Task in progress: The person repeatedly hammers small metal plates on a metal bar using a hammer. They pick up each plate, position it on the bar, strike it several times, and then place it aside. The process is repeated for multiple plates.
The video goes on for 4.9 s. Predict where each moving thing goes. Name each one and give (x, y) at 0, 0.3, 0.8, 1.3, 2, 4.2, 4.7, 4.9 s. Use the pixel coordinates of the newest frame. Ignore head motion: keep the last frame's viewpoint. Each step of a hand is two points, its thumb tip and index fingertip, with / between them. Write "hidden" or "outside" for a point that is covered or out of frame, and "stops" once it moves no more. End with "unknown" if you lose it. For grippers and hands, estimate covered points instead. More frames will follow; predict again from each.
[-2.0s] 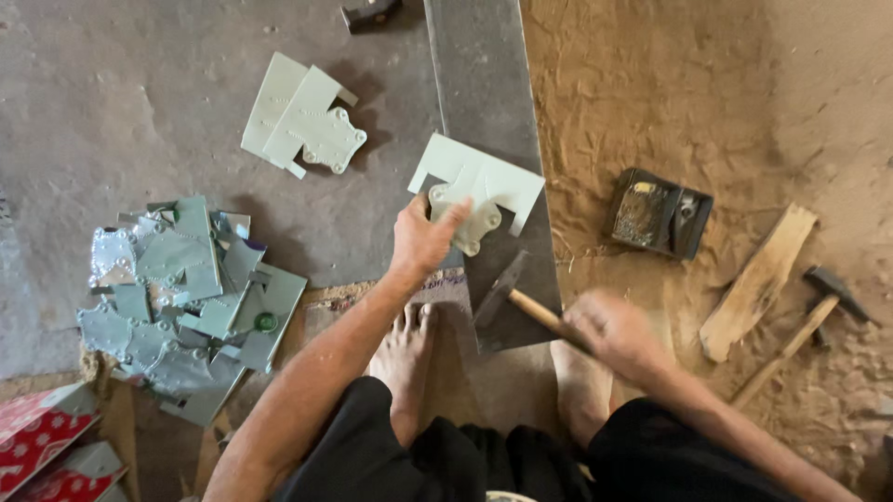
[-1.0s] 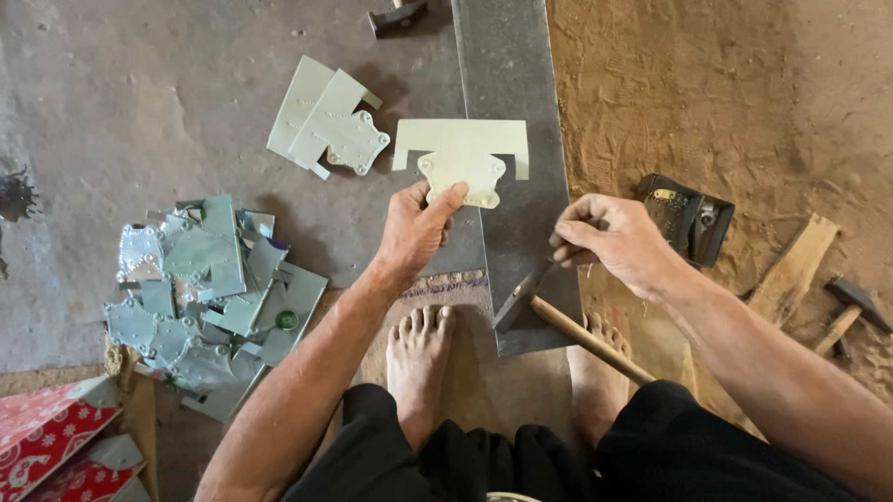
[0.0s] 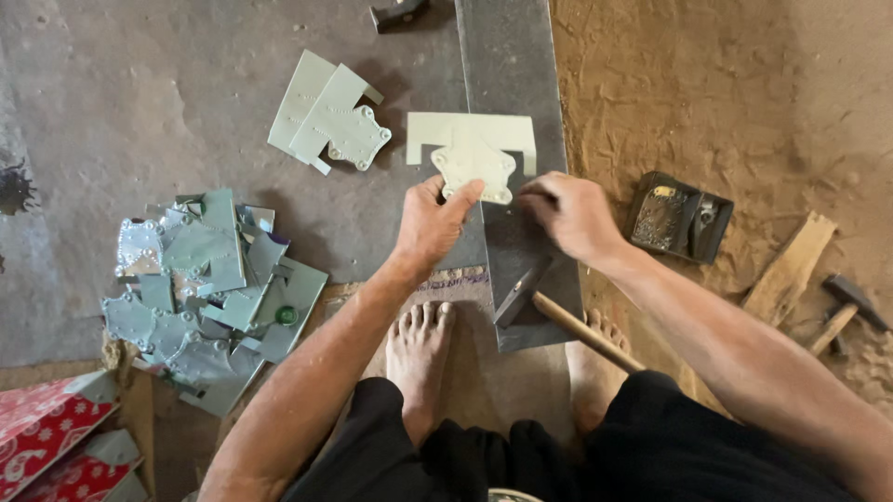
wooden-handled hammer: (569, 322) (569, 322) (577, 300) (572, 246) (600, 252) (565, 310) stops
pale green notched metal plate: (472, 152) (484, 156) (484, 162) (484, 160) (488, 160) (336, 110) stops
pale green notched metal plate: (205, 245) (205, 245) (205, 245) (205, 245) (205, 245) (204, 234) (185, 157) (300, 143)
left hand: (477, 187)/(478, 193) (487, 195)/(477, 195) (486, 201)/(476, 198) (488, 200)/(473, 197) (488, 204)/(471, 203) (232, 270)/(187, 233) (427, 336)/(432, 303) (341, 214)/(333, 187)
right hand: (525, 198)/(521, 191) (597, 262)/(588, 260) (610, 324)/(624, 322) (602, 284)/(619, 288) (634, 277)/(617, 314) (682, 199)/(680, 197) (687, 205)/(681, 198) (686, 213)/(674, 203)

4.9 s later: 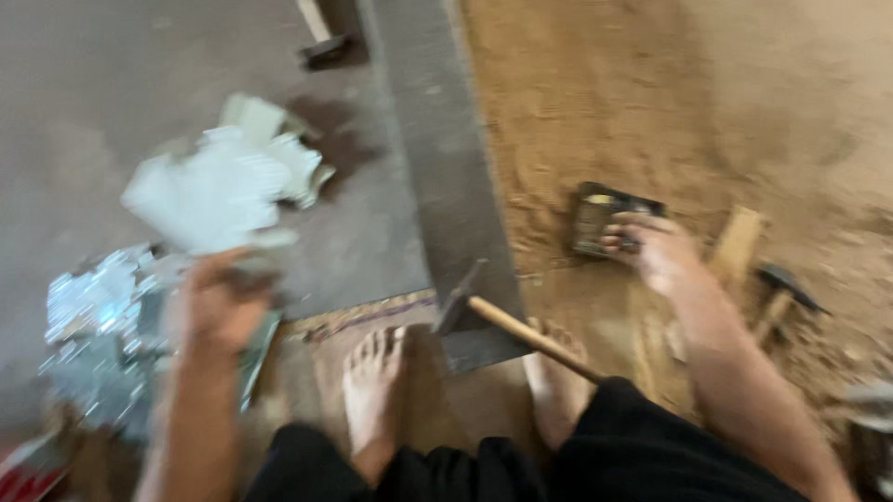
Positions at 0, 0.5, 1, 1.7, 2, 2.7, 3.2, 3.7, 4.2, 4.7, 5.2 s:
wooden-handled hammer: (513, 326) (513, 326) (513, 326) (518, 308) (524, 262) (502, 257) (702, 258) (529, 340) (521, 343) (521, 343) (520, 333)
pale green notched metal plate: (212, 195) (279, 199) (294, 206) (415, 202) (415, 200) (418, 199) (418, 200) (400, 195) (383, 208) (397, 194) (410, 200)
left hand: (274, 256)/(266, 229) (286, 234)/(293, 230) (319, 231)/(315, 213) (427, 225)/(422, 214) (427, 223)/(419, 208) (430, 224)/(419, 213) (428, 223)/(421, 212) (396, 219)/(352, 169) (410, 236)/(351, 187) (423, 228)/(365, 167) (436, 234)/(378, 168)
right hand: (623, 218)/(612, 210) (513, 213)/(510, 213) (444, 221)/(461, 215) (554, 342)/(585, 338) (560, 311)/(586, 314) (541, 299)/(568, 299) (572, 284)/(574, 272) (576, 331)/(573, 337) (545, 255)/(534, 253) (475, 227)/(476, 213) (544, 359)/(571, 351)

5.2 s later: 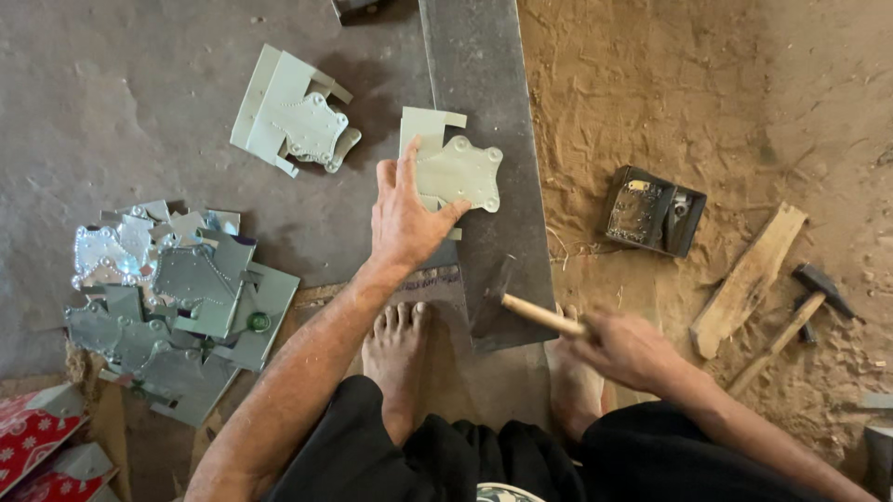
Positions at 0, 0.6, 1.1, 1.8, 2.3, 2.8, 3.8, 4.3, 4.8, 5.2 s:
wooden-handled hammer: (544, 317) (575, 239) (552, 234) (545, 238) (607, 230) (559, 237) (568, 231) (546, 227) (569, 220) (563, 233)
right hand: (565, 344)/(593, 338) (588, 275)/(608, 282) (574, 276)/(604, 284) (573, 276)/(600, 282) (618, 271)/(623, 266) (575, 269)/(604, 270) (576, 258)/(602, 266) (560, 260)/(594, 260) (578, 251)/(614, 253) (574, 261)/(599, 270)

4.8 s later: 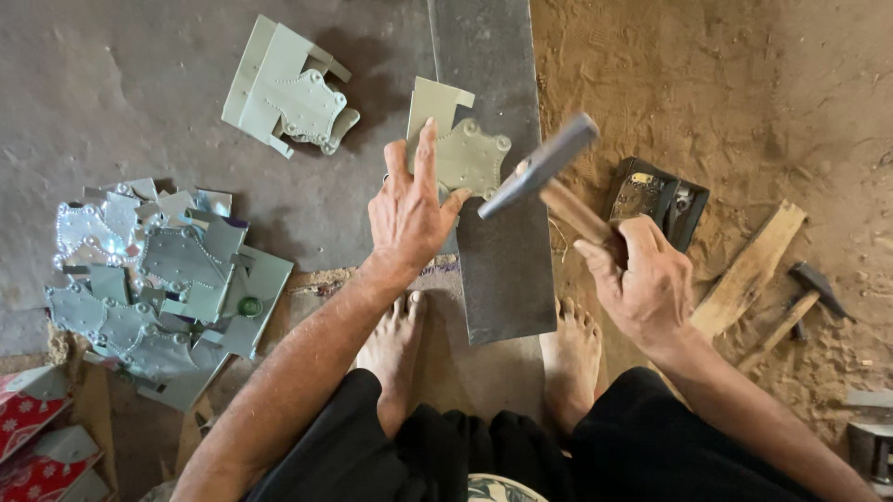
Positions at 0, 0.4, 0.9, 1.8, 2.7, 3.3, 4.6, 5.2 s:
wooden-handled hammer: (575, 213) (567, 226) (546, 225) (600, 260) (568, 328) stops
pale green notched metal plate: (458, 151) (459, 150) (458, 148) (458, 150) (519, 288) (538, 193) (436, 135) (383, 138)
left hand: (466, 199)/(426, 121) (465, 198)/(430, 120) (465, 193)/(433, 117) (466, 196)/(433, 117) (479, 280)/(507, 234) (442, 211)/(479, 233) (413, 165)/(419, 161) (367, 165)/(377, 158)
right hand: (580, 244)/(615, 248) (574, 255)/(599, 264) (560, 257)/(588, 260) (571, 256)/(581, 243) (582, 234)/(549, 273) (606, 219)/(585, 232) (582, 230)/(576, 230) (589, 204)/(582, 198)

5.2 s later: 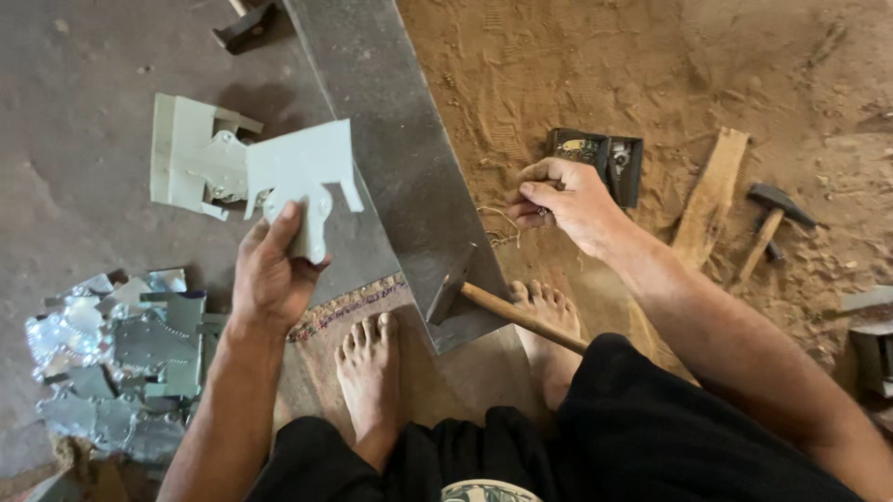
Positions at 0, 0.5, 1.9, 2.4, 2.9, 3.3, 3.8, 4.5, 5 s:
wooden-handled hammer: (502, 310) (502, 310) (481, 233) (489, 218) (499, 280) (511, 299) (511, 299) (511, 299) (502, 280)
pale green notched metal plate: (301, 179) (340, 165) (399, 181) (397, 180) (391, 183) (391, 183) (364, 147) (376, 152) (381, 156)
left hand: (291, 209)/(303, 198) (339, 185)/(340, 186) (405, 198)/(385, 188) (403, 200)/(380, 188) (398, 202)/(375, 205) (362, 216)/(376, 232) (372, 181)/(375, 199) (395, 186)/(397, 200) (401, 195)/(391, 198)
right hand: (525, 185)/(517, 181) (419, 208)/(423, 193) (513, 254)/(530, 240) (516, 245)/(533, 249) (515, 299)/(538, 308) (551, 243)/(534, 238) (461, 206)/(455, 209) (467, 184)/(472, 185) (543, 297)/(571, 292)

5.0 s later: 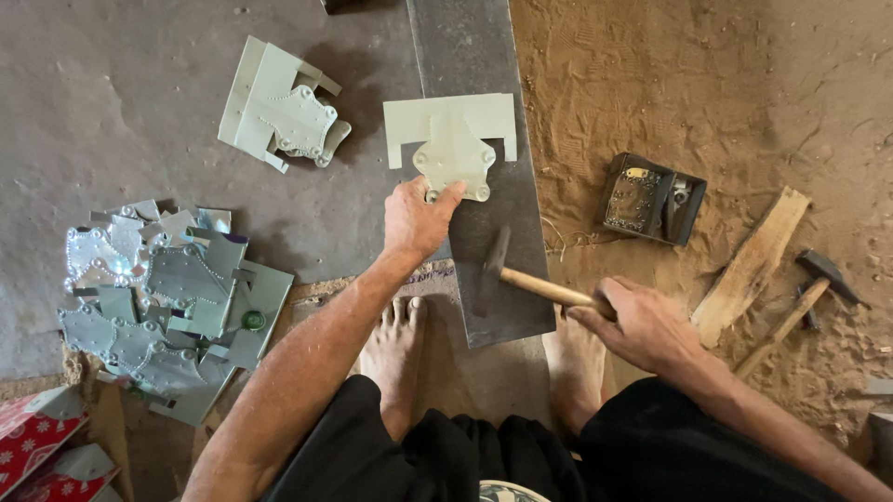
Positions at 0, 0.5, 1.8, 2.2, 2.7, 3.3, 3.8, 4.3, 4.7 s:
wooden-handled hammer: (544, 289) (548, 226) (545, 227) (634, 227) (541, 291) (553, 302) (553, 302) (553, 302) (543, 293)
pale green notched metal plate: (451, 142) (452, 141) (458, 138) (457, 141) (351, 108) (297, 121) stops
pale green notched metal plate with black marks: (193, 278) (193, 278) (193, 278) (193, 278) (193, 278) (199, 269) (35, 258) (392, 134) (440, 160)
left hand: (462, 185)/(448, 186) (463, 182)/(447, 178) (465, 185)/(447, 183) (465, 186)/(445, 186) (377, 152)/(383, 179) (239, 307)/(198, 244) (89, 286)/(63, 282) (402, 168)/(389, 151) (453, 180)/(448, 168)
right hand: (577, 315)/(604, 316) (575, 263)/(603, 270) (572, 269)/(597, 277) (608, 253)/(625, 260) (569, 312)/(583, 322) (613, 255)/(600, 248) (533, 216)/(524, 214) (505, 184)/(505, 176) (564, 319)/(594, 310)

